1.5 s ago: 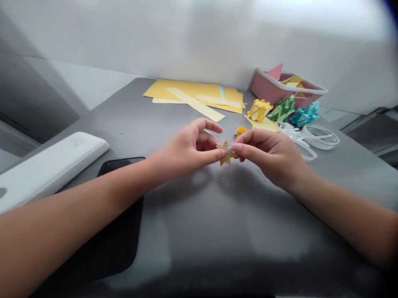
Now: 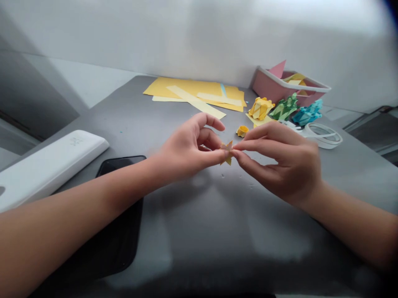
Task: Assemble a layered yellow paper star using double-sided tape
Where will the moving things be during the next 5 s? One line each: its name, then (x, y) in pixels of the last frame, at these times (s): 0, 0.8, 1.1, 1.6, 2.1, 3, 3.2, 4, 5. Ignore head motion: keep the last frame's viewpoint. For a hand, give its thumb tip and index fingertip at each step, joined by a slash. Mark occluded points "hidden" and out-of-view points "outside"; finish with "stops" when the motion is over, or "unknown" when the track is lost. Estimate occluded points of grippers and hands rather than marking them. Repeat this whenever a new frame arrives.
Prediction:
small yellow paper star: (227, 153) (228, 156) (229, 155) (228, 151) (225, 150) (227, 155) (227, 156) (215, 139) (223, 148)
left hand: (234, 153)/(223, 132) (234, 157)/(218, 140) (233, 157)/(218, 139) (228, 154)/(222, 138) (228, 151)/(222, 141) (233, 155)/(225, 144) (232, 157)/(226, 146) (220, 141)/(213, 135) (225, 147)/(222, 138)
right hand: (237, 153)/(232, 155) (238, 155)/(230, 157) (240, 153)/(231, 155) (242, 148)/(239, 153) (235, 149)/(237, 142) (235, 154)/(235, 158) (237, 154)/(235, 157) (233, 157)/(226, 158) (237, 151)/(230, 148)

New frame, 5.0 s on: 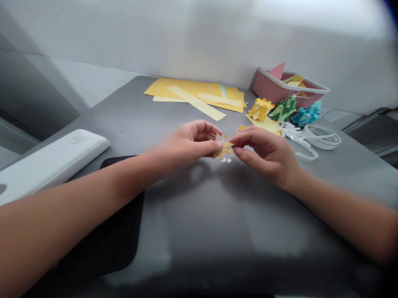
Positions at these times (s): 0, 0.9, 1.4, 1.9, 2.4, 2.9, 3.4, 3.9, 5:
small yellow paper star: (223, 147) (222, 153) (227, 155) (227, 153) (225, 153) (224, 158) stops
left hand: (225, 146)/(222, 138) (227, 151)/(225, 146) (235, 156)/(229, 146) (232, 152)/(226, 143) (230, 152)/(222, 142) (228, 158)/(221, 144) (228, 159)/(221, 145) (226, 159)/(220, 145) (229, 159)/(225, 145)
right hand: (237, 151)/(229, 147) (236, 157)/(232, 159) (228, 153)/(236, 159) (230, 152)/(238, 155) (233, 150)/(237, 147) (233, 157)/(227, 160) (233, 158)/(228, 161) (234, 158)/(230, 164) (230, 155)/(234, 158)

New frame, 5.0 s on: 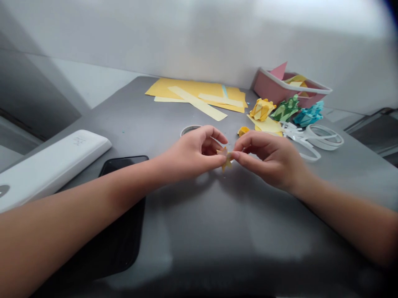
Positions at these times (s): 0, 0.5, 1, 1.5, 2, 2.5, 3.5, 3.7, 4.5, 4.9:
small yellow paper star: (227, 158) (226, 153) (227, 155) (228, 157) (228, 157) (227, 156) (220, 150) (219, 149) (224, 147) (225, 150)
left hand: (231, 160)/(227, 147) (228, 155)/(224, 141) (233, 155)/(224, 139) (232, 158)/(224, 141) (232, 157)/(224, 141) (229, 156)/(224, 141) (223, 151)/(220, 144) (221, 147)/(219, 141) (224, 145)/(225, 139) (226, 148)/(226, 142)
right hand: (231, 157)/(236, 159) (233, 152)/(236, 153) (236, 152)/(235, 154) (238, 154)/(233, 158) (237, 157)/(230, 161) (241, 153)/(234, 157) (245, 146)/(243, 150) (236, 152)/(231, 153) (237, 147)/(232, 144) (235, 151)/(231, 148)

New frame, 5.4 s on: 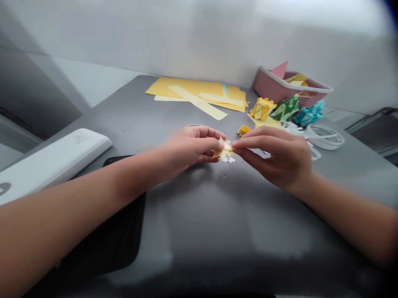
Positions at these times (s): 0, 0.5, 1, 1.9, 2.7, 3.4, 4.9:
left hand: (228, 148)/(225, 142) (230, 149)/(223, 139) (224, 145)/(220, 136) (230, 154)/(227, 141) (236, 150)/(224, 141) (233, 158)/(227, 145) (224, 144)/(220, 140)
right hand: (238, 150)/(233, 152) (238, 151)/(231, 155) (244, 137)/(238, 137) (235, 146)/(236, 154) (235, 150)/(238, 152) (236, 155)/(232, 159) (235, 148)/(228, 145)

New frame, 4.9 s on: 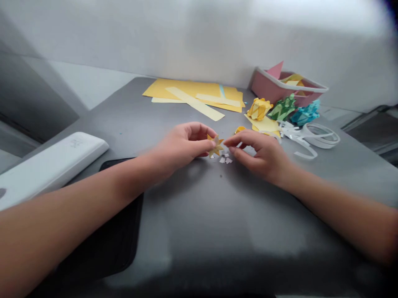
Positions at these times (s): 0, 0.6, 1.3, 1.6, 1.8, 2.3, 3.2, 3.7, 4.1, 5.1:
small yellow paper star: (216, 147) (220, 153) (220, 151) (220, 155) (222, 153) (222, 149) (220, 151) (222, 156) stops
left hand: (220, 145)/(217, 141) (224, 151)/(225, 149) (227, 150)/(226, 148) (229, 154)/(224, 147) (232, 155)/(225, 136) (227, 153)/(222, 131) (223, 153)/(220, 135) (229, 157)/(222, 139) stops
right hand: (232, 149)/(225, 146) (232, 151)/(228, 155) (229, 156)/(234, 148) (227, 157)/(229, 153) (229, 152)/(232, 152) (228, 150)/(232, 151) (231, 153)/(230, 156) stops

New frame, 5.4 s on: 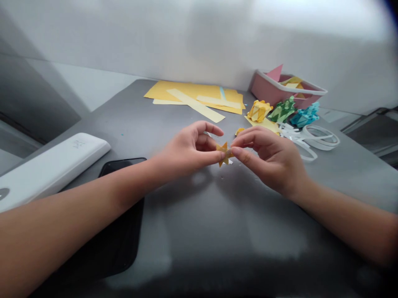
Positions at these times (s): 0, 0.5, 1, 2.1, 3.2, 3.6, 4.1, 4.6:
left hand: (231, 153)/(223, 138) (229, 157)/(221, 139) (225, 157)/(216, 140) (229, 156)/(219, 141) (223, 153)/(215, 141) (226, 156)/(216, 143) (229, 159)/(220, 145) (225, 154)/(218, 142)
right hand: (232, 150)/(233, 153) (231, 154)/(233, 158) (235, 153)/(236, 155) (238, 155)/(232, 158) (231, 148)/(230, 150) (229, 157)/(228, 156) (229, 160)/(231, 159) (237, 139)/(234, 143)

